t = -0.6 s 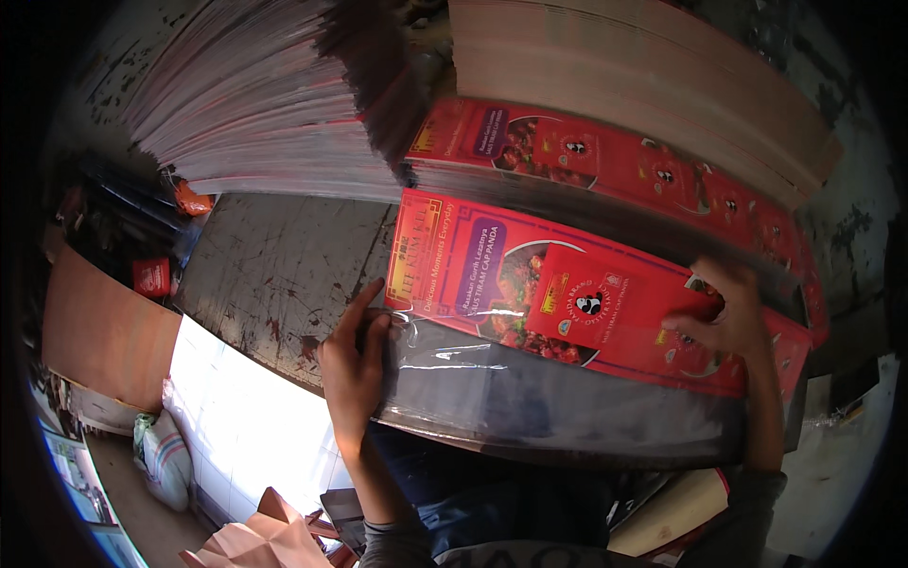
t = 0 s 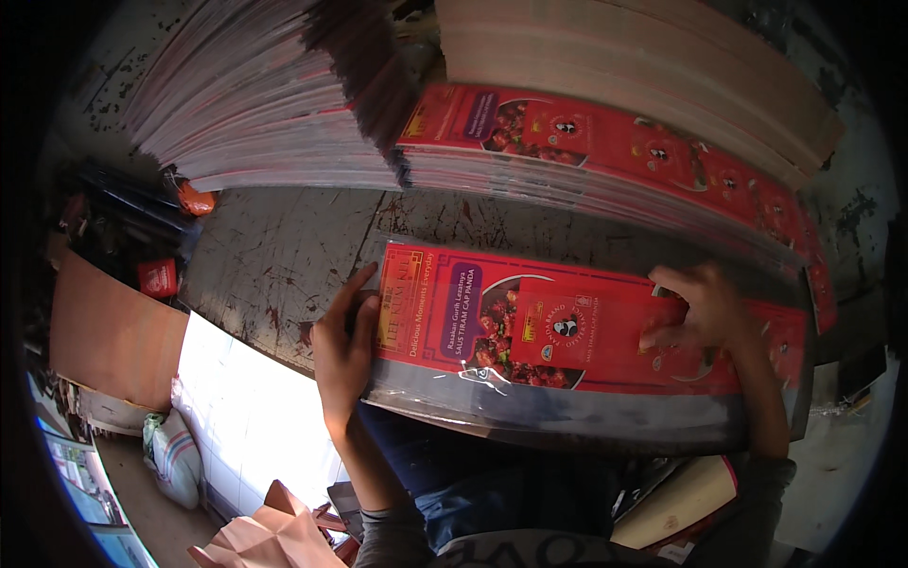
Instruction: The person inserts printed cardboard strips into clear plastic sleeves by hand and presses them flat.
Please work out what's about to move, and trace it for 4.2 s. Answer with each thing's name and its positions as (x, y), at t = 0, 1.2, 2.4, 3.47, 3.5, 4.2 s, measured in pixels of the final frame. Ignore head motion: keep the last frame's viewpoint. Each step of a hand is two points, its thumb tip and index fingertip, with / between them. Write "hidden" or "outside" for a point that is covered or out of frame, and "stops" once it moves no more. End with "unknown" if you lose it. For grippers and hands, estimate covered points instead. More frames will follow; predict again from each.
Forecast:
red printed cardboard strip: (613, 331) (603, 339) (603, 339) (600, 340) (593, 337) (605, 344)
left hand: (369, 300)/(367, 270) (476, 350)/(478, 283) (520, 293)/(496, 290) (481, 268)/(468, 281) (478, 267)/(466, 280) (455, 269)/(445, 280)
right hand: (640, 345)/(658, 284) (707, 360)/(718, 288) (671, 367)/(667, 372) (638, 357)/(629, 402) (606, 354)/(599, 396) (816, 351)/(805, 352)

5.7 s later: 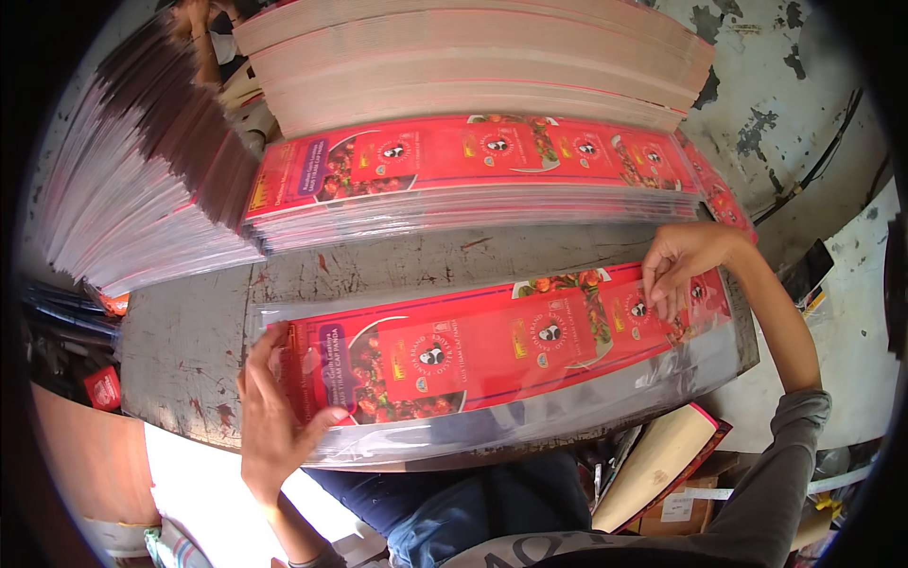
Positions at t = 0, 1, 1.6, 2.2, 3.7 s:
left hand: (344, 402)/(277, 336) (354, 404)/(261, 333) (401, 484)/(307, 400) (337, 493)/(261, 414) (364, 403)/(319, 345)
right hand: (651, 302)/(647, 307) (598, 311)/(591, 309) (669, 315)/(543, 330) outside/(295, 525) (457, 531)/(421, 427)

